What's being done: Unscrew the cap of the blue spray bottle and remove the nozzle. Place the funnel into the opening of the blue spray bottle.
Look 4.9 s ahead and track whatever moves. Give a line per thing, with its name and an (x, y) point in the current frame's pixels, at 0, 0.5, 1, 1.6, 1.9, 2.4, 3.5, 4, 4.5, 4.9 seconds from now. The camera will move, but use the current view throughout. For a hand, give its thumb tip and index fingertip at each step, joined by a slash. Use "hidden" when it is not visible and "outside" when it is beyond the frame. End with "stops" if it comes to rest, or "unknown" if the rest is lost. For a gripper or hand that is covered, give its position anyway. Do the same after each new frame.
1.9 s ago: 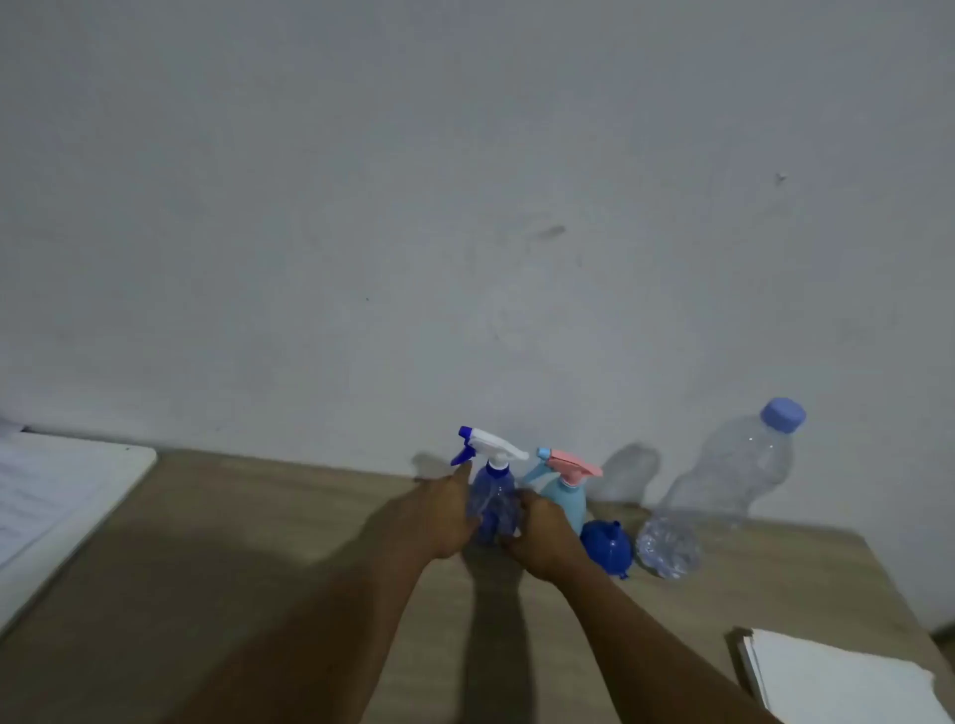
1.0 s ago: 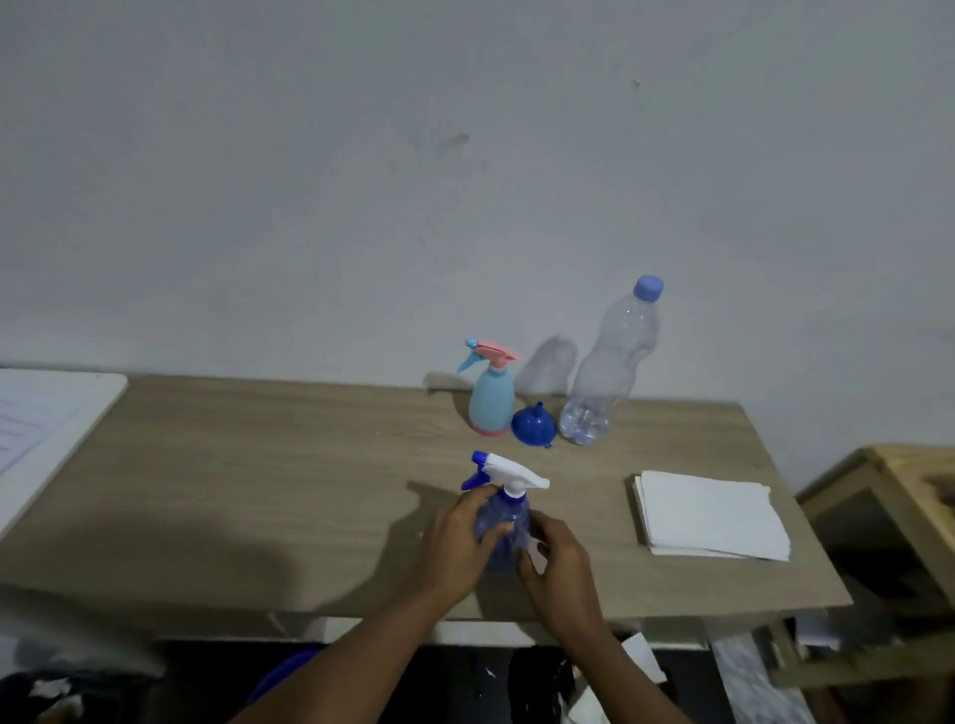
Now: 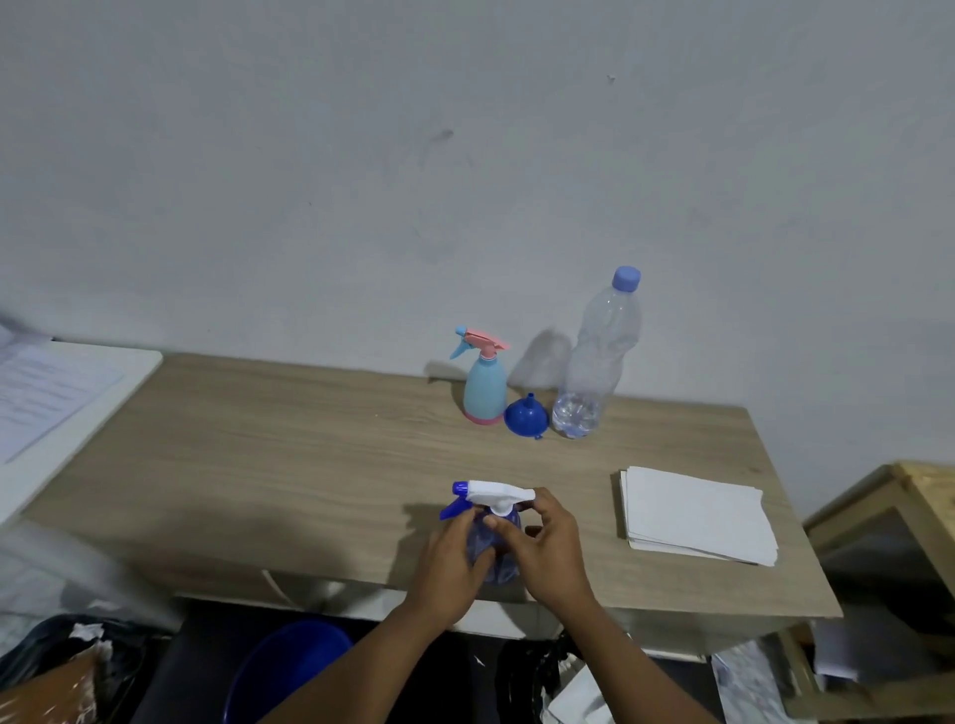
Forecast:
white and blue spray nozzle: (489, 496) (488, 498) (494, 506) (497, 508) (499, 508) (498, 505) (526, 483) (522, 486) (528, 491) (528, 491)
blue plastic funnel: (527, 417) (527, 417) (527, 417) (527, 417) (527, 417) (527, 417) (527, 417) (527, 417) (522, 416) (517, 437)
left hand: (489, 547)/(494, 513) (482, 546)/(491, 511) (485, 536)/(496, 511) (486, 545)/(495, 494) (483, 545)/(491, 499) (478, 545)/(490, 494) (502, 532)/(494, 482) (500, 536)/(491, 484) (501, 527)/(485, 486) (503, 527)/(487, 487)
right hand: (492, 517)/(500, 495) (494, 517)/(498, 494) (496, 508)/(491, 493) (498, 509)/(500, 488) (502, 503)/(499, 478) (501, 507)/(499, 475) (536, 486)/(544, 484) (540, 445)/(548, 446) (515, 424)/(534, 408) (503, 453)/(529, 418)

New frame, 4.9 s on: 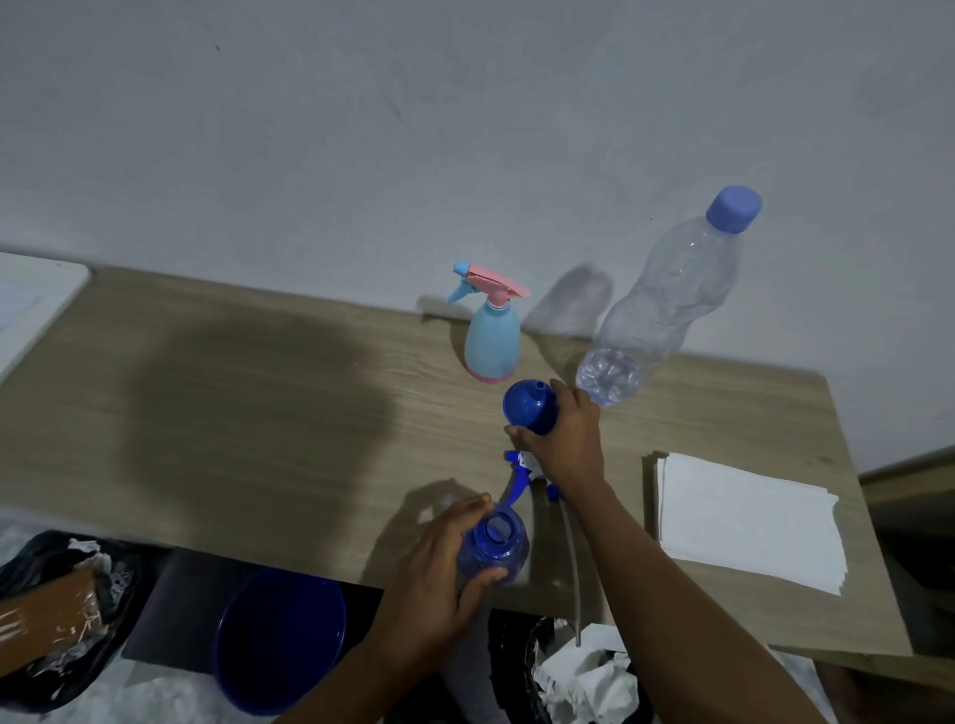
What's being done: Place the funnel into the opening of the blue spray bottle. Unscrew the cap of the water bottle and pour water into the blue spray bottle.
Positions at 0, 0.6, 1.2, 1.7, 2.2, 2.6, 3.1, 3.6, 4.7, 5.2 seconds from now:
translucent blue spray bottle: (495, 548) (495, 545) (494, 548) (495, 568) stops
blue plastic funnel: (530, 406) (555, 426) (553, 514) (500, 539) stops
clear plastic water bottle: (664, 302) (664, 302) (664, 302) (664, 302) (664, 302) (664, 302) (687, 344) (703, 525) (682, 559) (684, 545)
blue water bottle cap: (733, 209) (733, 209) (733, 209) (733, 209) (733, 209) (733, 209) (783, 232) (852, 447) (834, 534) (844, 538)
left hand: (503, 562)/(485, 499) (505, 566)/(493, 504) (500, 565)/(486, 518) (484, 573)/(495, 533) (433, 506)/(414, 436) (679, 273)/(631, 208) (775, 318)/(752, 219) (862, 560)/(799, 419) (877, 563)/(825, 507) (892, 564)/(854, 493)
right hand: (511, 430)/(547, 384) (535, 444)/(571, 395) (508, 557)/(530, 457) (464, 598)/(487, 459) (599, 435)/(629, 382) (712, 296)/(774, 249) (740, 362)/(801, 280) (760, 581)/(854, 480) (690, 591)/(787, 510) (688, 588)/(766, 496)

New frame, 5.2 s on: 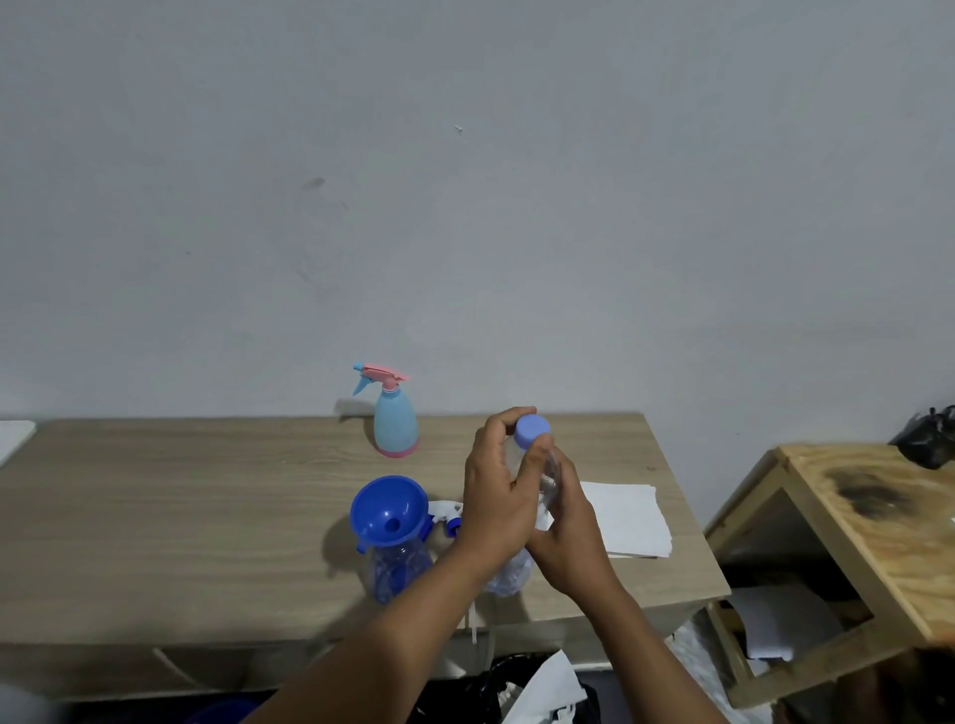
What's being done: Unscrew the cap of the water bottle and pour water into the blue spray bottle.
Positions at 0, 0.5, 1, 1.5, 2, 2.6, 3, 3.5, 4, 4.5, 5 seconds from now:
translucent blue spray bottle: (400, 569) (400, 569) (400, 569) (400, 569) (400, 569) (406, 583) (404, 582) (399, 585) (400, 588) stops
clear plastic water bottle: (527, 515) (527, 515) (512, 506) (510, 505) (511, 503) (508, 519) (533, 575) (555, 549) (563, 539) (569, 535) (575, 537)
blue water bottle cap: (533, 430) (532, 429) (473, 376) (323, 579) (339, 585) hidden hidden hidden hidden hidden hidden
left hand: (545, 430)/(535, 409) (545, 436)/(530, 413) (495, 378)/(470, 364) (346, 586)/(326, 582) (351, 604)/(339, 585) (429, 546)/(361, 478) (426, 538)/(371, 489) (422, 536)/(366, 487) (423, 539)/(366, 488) stops
right hand: (505, 513)/(533, 444) (502, 513)/(539, 445) (494, 513)/(537, 449) (495, 516)/(535, 449) (492, 508)/(533, 451) (471, 499)/(500, 417) (465, 559)/(465, 465) (482, 545)/(467, 458) (485, 545)/(460, 459) stops

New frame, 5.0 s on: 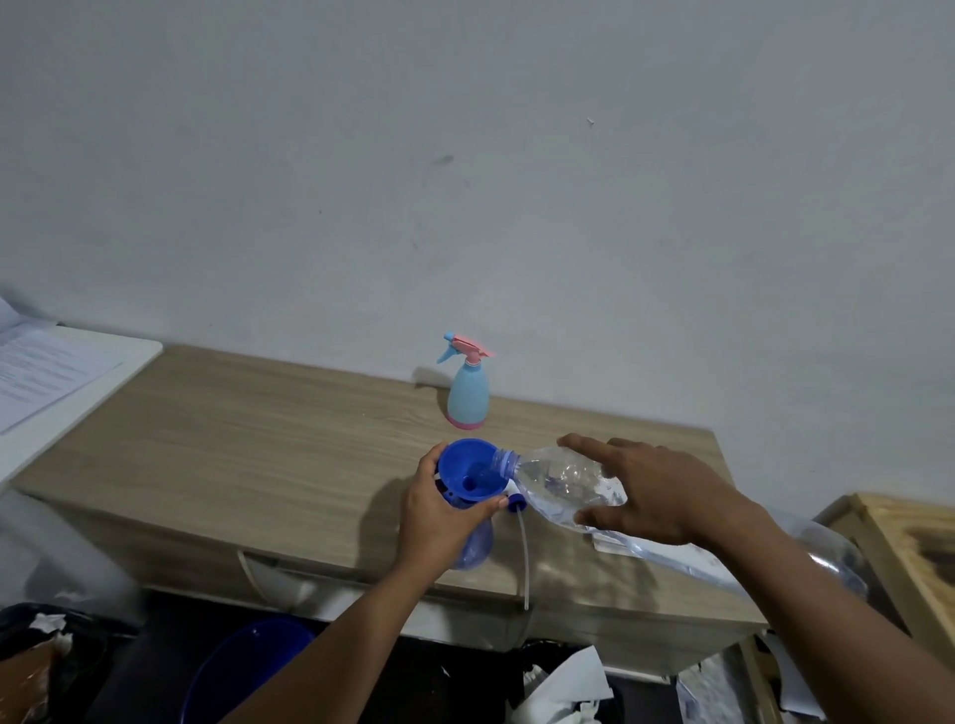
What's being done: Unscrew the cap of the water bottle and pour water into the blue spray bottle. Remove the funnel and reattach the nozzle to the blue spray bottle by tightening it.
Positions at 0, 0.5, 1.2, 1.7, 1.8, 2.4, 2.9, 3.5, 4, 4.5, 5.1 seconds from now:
translucent blue spray bottle: (475, 543) (474, 543) (473, 543) (472, 547) (467, 545) (457, 525) (428, 504) (430, 507) (432, 508) stops
white and blue spray nozzle: (515, 497) (515, 497) (515, 497) (515, 497) (515, 497) (515, 497) (515, 497) (515, 497) (496, 489) (487, 358) (437, 399)
blue plastic funnel: (472, 469) (475, 471) (475, 470) (472, 470) (473, 470) (498, 429) (476, 526) (455, 533) (441, 541) stops
clear plastic water bottle: (657, 519) (628, 513) (586, 484) (591, 478) stops
left hand: (506, 503)/(457, 445) (505, 504)/(455, 447) (504, 506)/(451, 443) (493, 516)/(457, 458) (488, 512)/(464, 478) (456, 508)/(455, 481) (434, 482)/(424, 458) stops
right hand: (574, 512)/(557, 428) (595, 486)/(618, 416) (575, 484)/(629, 428) (510, 520)/(548, 480) (472, 518)/(514, 450) (471, 460)/(529, 391) (459, 556)/(483, 505) (458, 534)/(482, 495) (472, 508)/(507, 486) (476, 370)/(491, 355) (424, 409)/(437, 392)

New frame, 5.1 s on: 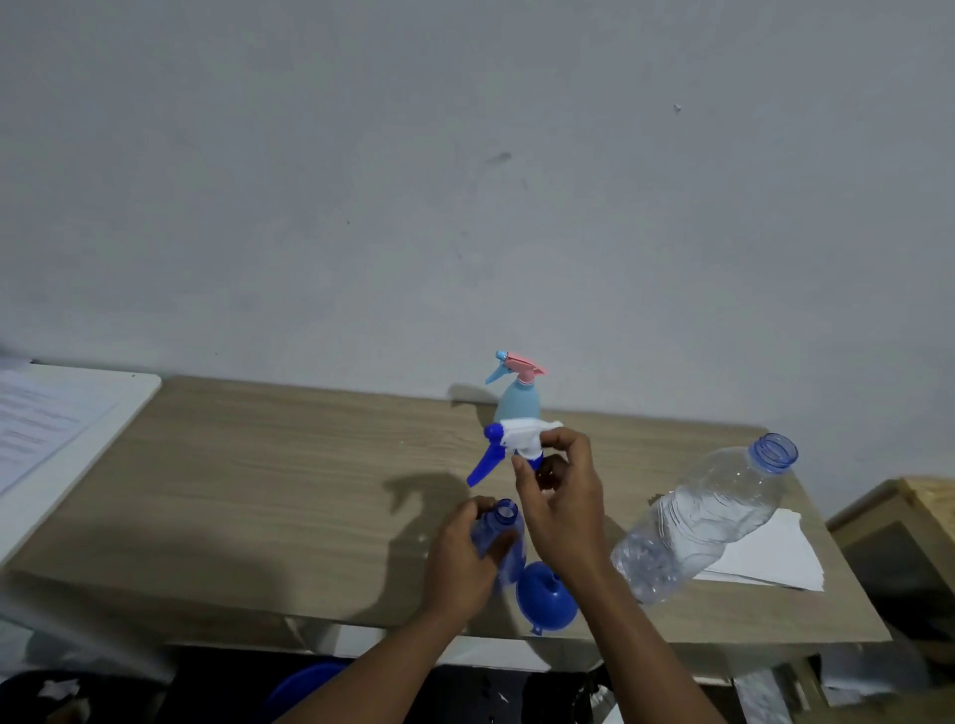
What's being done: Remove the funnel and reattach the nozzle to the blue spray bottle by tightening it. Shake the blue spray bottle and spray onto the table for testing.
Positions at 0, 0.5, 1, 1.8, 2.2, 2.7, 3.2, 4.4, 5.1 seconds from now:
translucent blue spray bottle: (501, 539) (495, 540) (494, 545) (493, 545) (492, 544) (494, 545) (494, 541) (544, 578) (599, 628)
white and blue spray nozzle: (516, 439) (495, 489) (496, 494) (512, 485) (511, 485) (511, 484) (510, 476) (489, 461) (538, 490)
left hand: (513, 533)/(504, 507) (493, 543)/(489, 506) (489, 547)/(496, 509) (491, 542)/(500, 508) (501, 541)/(498, 509) (503, 533)/(498, 511) (495, 545)/(485, 490) (397, 569)/(371, 527) (400, 570)/(372, 527)
right hand: (518, 460)/(536, 441) (499, 510)/(517, 493) (489, 518)/(513, 486) (495, 522)/(502, 495) (488, 516)/(499, 495) (493, 512)/(492, 500) (498, 510)/(492, 496) (478, 459)/(471, 474) (517, 474)/(531, 501)

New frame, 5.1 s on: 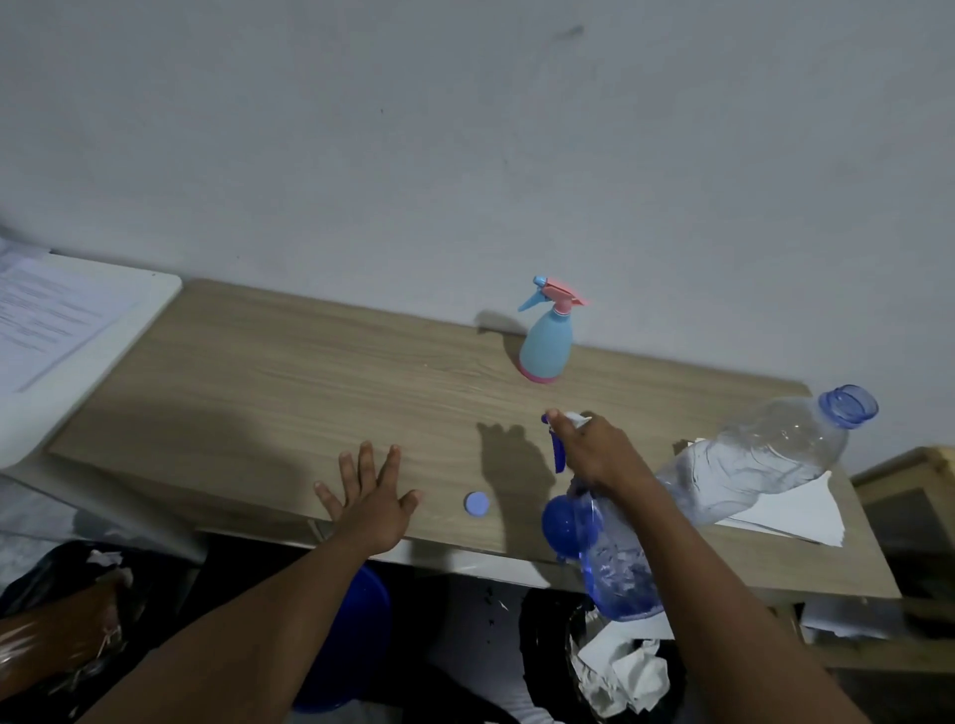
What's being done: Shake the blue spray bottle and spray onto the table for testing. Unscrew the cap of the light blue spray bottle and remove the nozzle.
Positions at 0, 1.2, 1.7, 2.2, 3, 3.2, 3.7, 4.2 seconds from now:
translucent blue spray bottle: (615, 560) (467, 328) stops
white and blue spray nozzle: (569, 424) (461, 261) (469, 263) stops
light blue spray bottle with pink nozzle: (546, 340) (546, 340) (546, 340) (554, 338) (534, 451) (526, 489) (517, 487) (510, 486)
left hand: (421, 488)/(393, 445) (444, 477)/(405, 418) (437, 456)/(409, 414) (553, 338)/(535, 308) (539, 451)/(544, 410) (529, 492)/(529, 449) (528, 503)/(517, 459) (502, 508)/(509, 463)
right hand: (549, 407)/(559, 435) (466, 276)/(473, 268) (519, 293)/(533, 280) (578, 352)/(579, 328) (570, 479)/(557, 428) (562, 520)/(548, 463) (536, 502)/(543, 467) (515, 468)/(522, 451)

